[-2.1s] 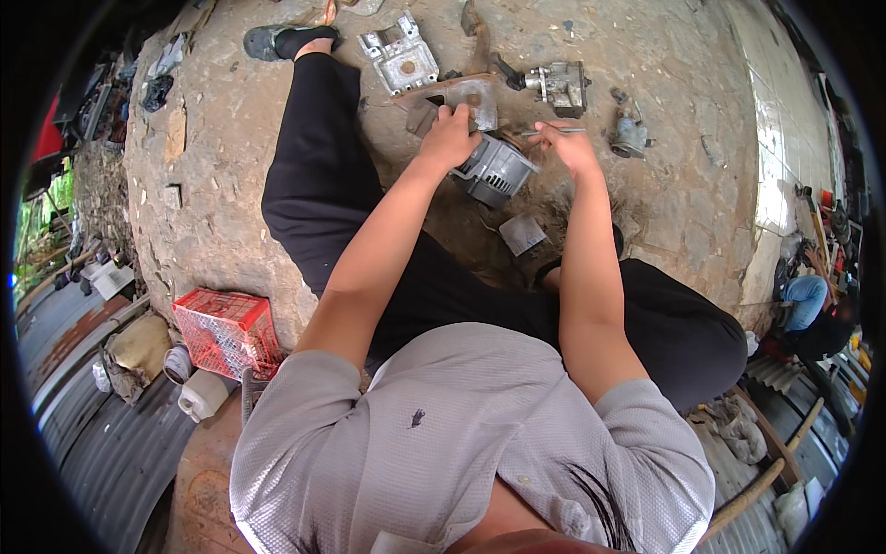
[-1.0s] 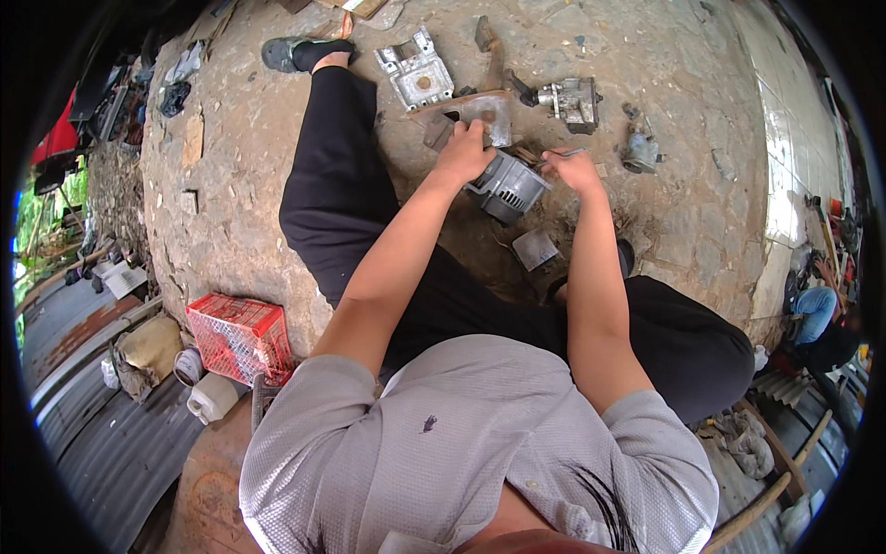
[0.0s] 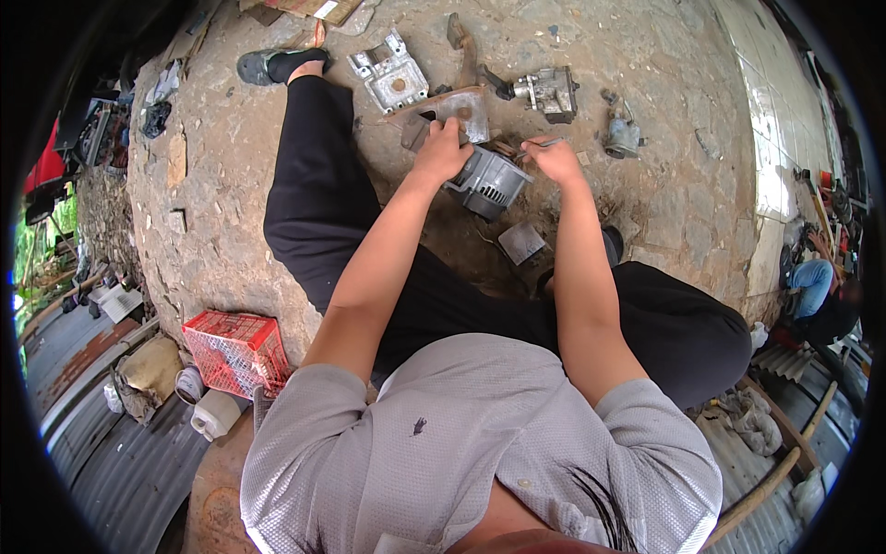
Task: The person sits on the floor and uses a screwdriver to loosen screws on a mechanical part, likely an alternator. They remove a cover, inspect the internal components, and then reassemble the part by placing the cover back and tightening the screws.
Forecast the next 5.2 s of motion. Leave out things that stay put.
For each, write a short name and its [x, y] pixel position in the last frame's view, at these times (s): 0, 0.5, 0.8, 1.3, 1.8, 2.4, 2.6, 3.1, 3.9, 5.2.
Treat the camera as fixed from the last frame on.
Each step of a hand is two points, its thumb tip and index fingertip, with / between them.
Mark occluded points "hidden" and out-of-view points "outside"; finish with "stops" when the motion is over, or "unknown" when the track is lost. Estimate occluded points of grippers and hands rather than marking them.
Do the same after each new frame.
thin metal hand tool: [541, 147] [542, 136] [540, 143] [547, 139] [537, 148] [539, 141] [535, 148] [531, 150] [545, 139] [525, 196]
right hand: [522, 144]/[522, 146] [523, 132]/[523, 139] [521, 141]/[523, 147] [528, 133]/[527, 139] [516, 144]/[514, 150] [519, 138]/[520, 146] [519, 144]/[523, 152] [518, 147]/[521, 154] [526, 139]/[528, 143] [511, 194]/[509, 186]

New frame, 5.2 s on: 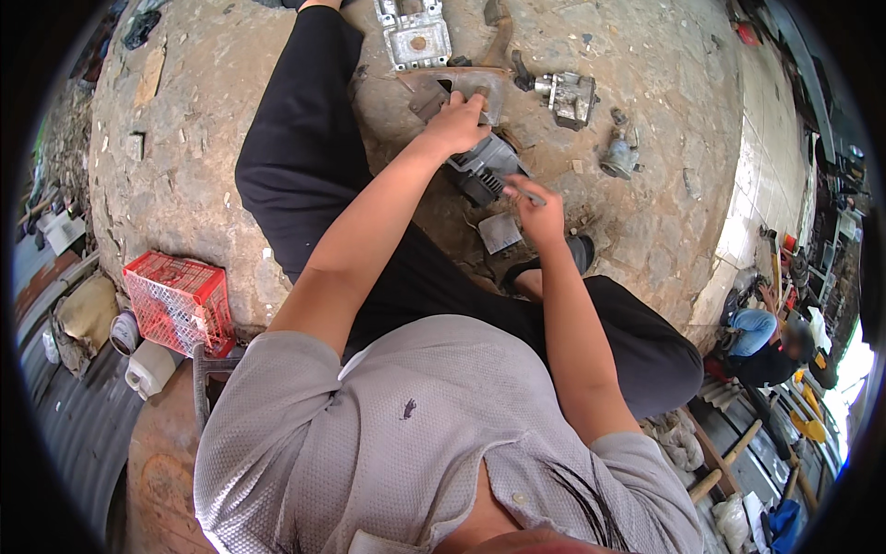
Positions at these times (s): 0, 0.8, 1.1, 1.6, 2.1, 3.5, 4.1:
thin metal hand tool: [525, 193] [544, 184] [537, 191] [539, 186] [569, 181] [551, 202] [546, 206]
right hand: [510, 188]/[510, 178] [524, 178]/[523, 173] [524, 183]/[521, 178] [524, 179]/[523, 174] [547, 173]/[544, 169] [539, 195]/[541, 188] [534, 198]/[534, 190]

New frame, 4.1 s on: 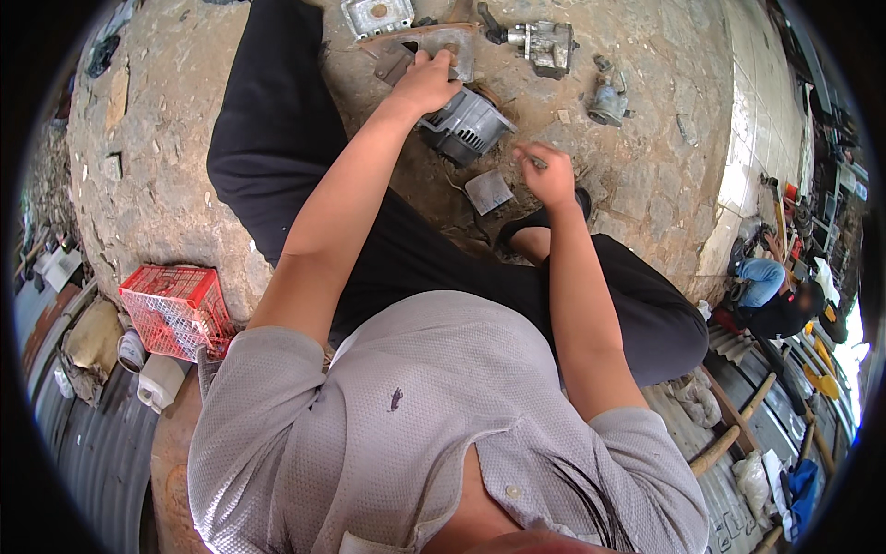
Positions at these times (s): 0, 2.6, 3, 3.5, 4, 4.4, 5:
grey alternator: [467, 127] [453, 119] [461, 123] [465, 122] [462, 121] [471, 112] [483, 111]
rusty metal bracket plate: [429, 47] [438, 47] [449, 52] [453, 46] stops
thin metal hand tool: [533, 159] [524, 116] [538, 134] [513, 134] hidden hidden hidden
left hand: [459, 83]/[448, 61] [434, 82]/[397, 72] [442, 89]/[417, 62] [451, 89]/[461, 55] [443, 88]/[453, 60] [455, 72]/[458, 43] [461, 63]/[452, 17]
right hand: [519, 151]/[518, 144] [532, 114]/[523, 117] [529, 129]/[524, 133] [502, 131]/[512, 122] [498, 115]/[507, 111] [505, 96]/[518, 98] [557, 127]/[557, 140]

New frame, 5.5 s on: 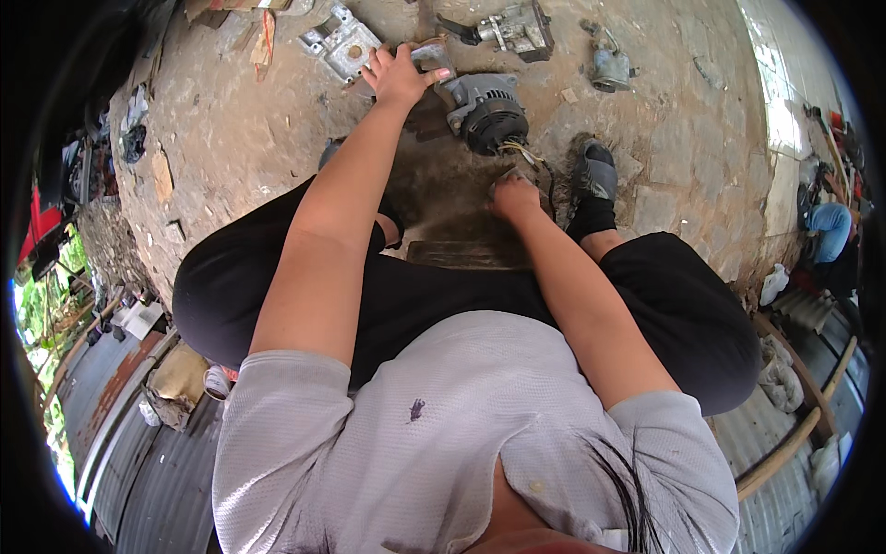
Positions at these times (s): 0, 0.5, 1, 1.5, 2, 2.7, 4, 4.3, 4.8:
rusty metal bracket plate: [424, 58] [403, 67] [406, 65] [406, 68] [410, 66] [406, 68] [402, 62] stops
square piece of sandpaper: [512, 179] [509, 192] [521, 92] [495, 100] [527, 96] [519, 103] [513, 93] stops
left hand: [446, 75]/[411, 47] [463, 73]/[434, 55] [464, 69]/[441, 53] [469, 68]/[449, 56] [476, 67]/[457, 58] [468, 69]/[452, 55] [451, 67]/[434, 54] stops
right hand: [488, 207]/[503, 183] [509, 213]/[515, 187] [533, 90]/[530, 81] [513, 123]/[501, 97] [548, 125]/[527, 97] [543, 119]/[523, 92] [527, 118]/[508, 93] [520, 115]/[496, 91] [516, 111]/[493, 88]

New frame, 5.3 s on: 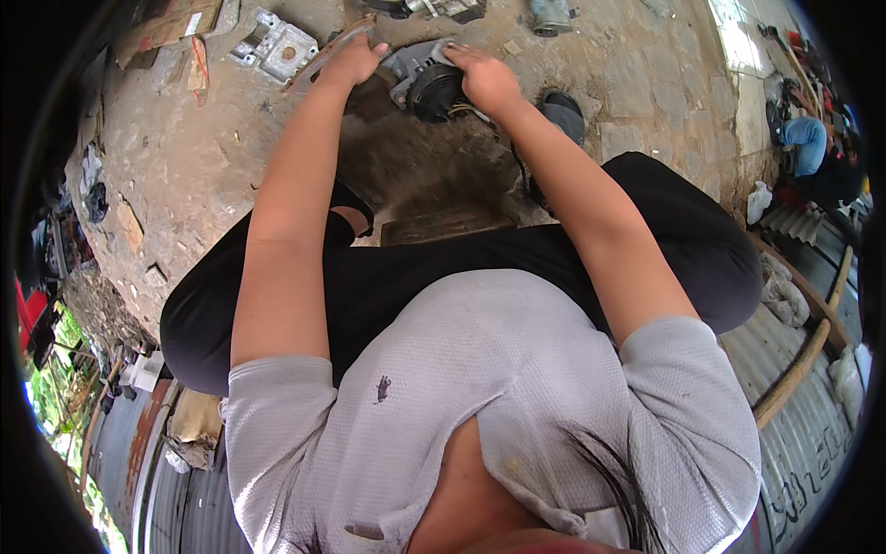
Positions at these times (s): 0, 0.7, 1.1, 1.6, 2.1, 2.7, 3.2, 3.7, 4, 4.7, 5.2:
square piece of sandpaper: [446, 51] [454, 55] [443, 52] [454, 50] [457, 52] [435, 67] [437, 63] [435, 58] [445, 54] [447, 52] [453, 52]
right hand: [459, 72]/[430, 58] [476, 70]/[454, 55] [467, 71]/[435, 59] [466, 69]/[437, 60] [473, 70]/[443, 55] [468, 69]/[441, 56] [466, 75]/[438, 62] [468, 67]/[441, 54] [466, 68]/[441, 55] [471, 70]/[442, 58] [468, 60]/[444, 44]

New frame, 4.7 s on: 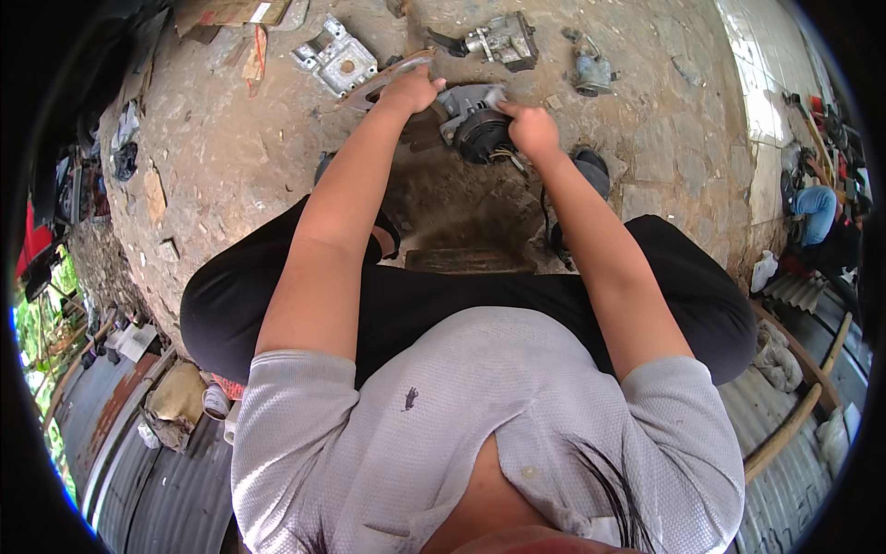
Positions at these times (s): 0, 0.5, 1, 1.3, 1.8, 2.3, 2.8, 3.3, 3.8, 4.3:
left hand: [442, 79]/[421, 70] [443, 81]/[422, 70] [440, 80]/[420, 69] [437, 77]/[421, 61] [446, 78]/[435, 58] [442, 78]/[422, 66] stops
right hand: [516, 121]/[491, 104] [515, 111]/[495, 92] [515, 111]/[494, 95] [513, 104]/[491, 85] [519, 107]/[498, 94] [521, 105]/[495, 89] [517, 108]/[491, 92] [513, 113]/[488, 101] [517, 110]/[490, 97] [520, 108]/[495, 93]

